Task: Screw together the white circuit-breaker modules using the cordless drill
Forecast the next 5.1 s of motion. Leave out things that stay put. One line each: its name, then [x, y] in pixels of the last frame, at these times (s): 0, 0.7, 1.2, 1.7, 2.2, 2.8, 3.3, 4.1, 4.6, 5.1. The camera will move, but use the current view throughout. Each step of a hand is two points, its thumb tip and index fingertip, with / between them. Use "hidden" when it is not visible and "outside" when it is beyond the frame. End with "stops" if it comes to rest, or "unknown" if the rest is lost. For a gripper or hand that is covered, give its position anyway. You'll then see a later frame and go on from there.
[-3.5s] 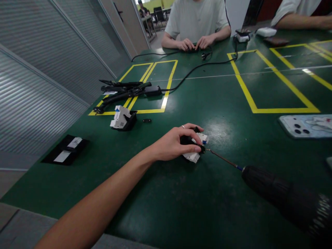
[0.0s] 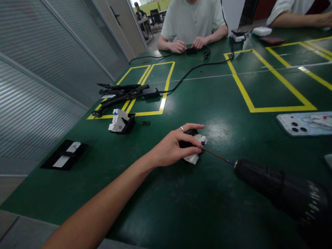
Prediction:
black cordless drill: hidden hidden [257, 175] [240, 162] [238, 148] stops
white circuit breaker on black bracket: [193, 148] [193, 146] [189, 145] [186, 149] [190, 137] stops
small black plastic clip: [200, 149] [200, 147] [196, 143] [201, 140] [213, 158] hidden hidden [220, 153] [215, 156] [214, 160]
left hand: [200, 152]/[206, 150] [197, 149]/[206, 145] [197, 144]/[203, 144] [198, 140]/[203, 134] [209, 161]/[217, 156] [187, 151]/[195, 151] [193, 151]/[201, 146] [204, 163]/[217, 154] [213, 169]/[212, 160] [215, 176]/[211, 167]

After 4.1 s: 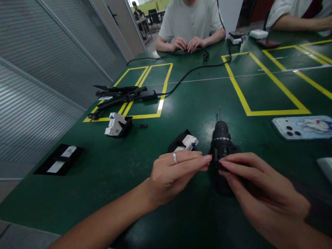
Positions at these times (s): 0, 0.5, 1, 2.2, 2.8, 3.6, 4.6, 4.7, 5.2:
small black plastic clip: [216, 160] [211, 163] [210, 168] [213, 172] [217, 168] [218, 168] [151, 114] [142, 122] [144, 135]
left hand: [200, 170]/[212, 162] [209, 175]/[208, 166] [211, 182]/[207, 174] [210, 188]/[212, 178] [207, 172]/[214, 170] [203, 176]/[216, 175] [145, 116]/[147, 115] [139, 120]/[140, 120] [141, 134]/[140, 134]
right hand: [232, 174]/[220, 169] [226, 173]/[213, 165] [223, 175]/[210, 174] [221, 177]/[211, 179] [223, 172]/[213, 171] [225, 177]/[214, 174] [223, 179]/[214, 158] [224, 181]/[213, 162] [222, 182]/[207, 173]

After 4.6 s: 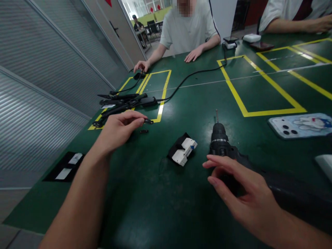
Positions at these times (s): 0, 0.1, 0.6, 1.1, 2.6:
white circuit breaker on black bracket: [183, 150] [183, 150] [183, 150] [183, 150] [188, 169]
small black plastic clip: [148, 121] [142, 128] [145, 140] [141, 143] [141, 143]
left hand: [145, 122]/[147, 120] [140, 126]/[141, 125] [143, 139]/[142, 139] [136, 143]/[138, 141] [188, 155]/[188, 163]
right hand: [219, 179]/[209, 159] [220, 180]/[208, 163] [219, 182]/[203, 173] [218, 184]/[200, 179] [198, 168]/[194, 165]

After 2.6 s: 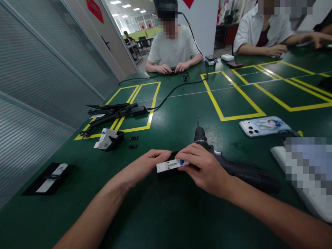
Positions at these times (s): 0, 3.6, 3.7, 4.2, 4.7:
white circuit breaker on black bracket: [171, 166] [81, 165] [83, 165] [86, 164] [85, 167]
left hand: [172, 155]/[173, 162] [86, 166]/[75, 161] [87, 166]/[79, 159] [92, 168]/[84, 155] [86, 173]/[86, 159]

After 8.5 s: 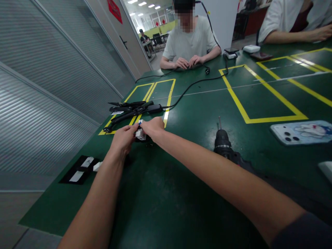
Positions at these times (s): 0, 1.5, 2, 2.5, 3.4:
white circuit breaker on black bracket: [142, 133] [143, 121] [167, 120] [192, 140] [190, 144]
small black plastic clip: [141, 126] [139, 119] [165, 116] [192, 139] [190, 143]
left hand: [141, 123]/[140, 128] [137, 118]/[135, 116] [164, 116]/[166, 103] [191, 132]/[195, 130] [191, 138]/[191, 136]

